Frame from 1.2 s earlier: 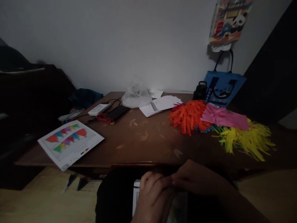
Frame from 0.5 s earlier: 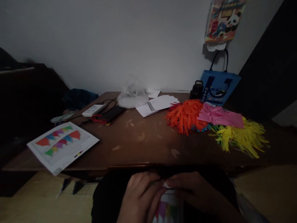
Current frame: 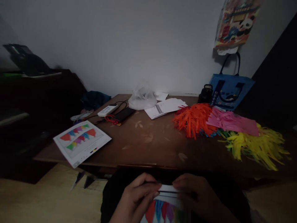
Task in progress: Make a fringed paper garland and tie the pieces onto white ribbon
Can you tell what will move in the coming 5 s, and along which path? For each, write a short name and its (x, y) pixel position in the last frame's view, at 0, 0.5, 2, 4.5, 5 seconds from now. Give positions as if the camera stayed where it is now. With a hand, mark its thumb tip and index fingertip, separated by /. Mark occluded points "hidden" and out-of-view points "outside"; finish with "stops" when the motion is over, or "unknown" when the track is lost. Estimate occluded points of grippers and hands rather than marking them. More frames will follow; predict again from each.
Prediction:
flat white packet with colorful tassel garland picture: (163, 211) (162, 204) (167, 164) (86, 125) (86, 125)
left hand: (156, 192)/(165, 190) (158, 189)/(167, 188) (156, 129)/(155, 128) (111, 120)/(108, 113) (176, 107)/(176, 104)
right hand: (178, 197)/(171, 189) (172, 192)/(165, 191) (144, 175)/(149, 149) unknown

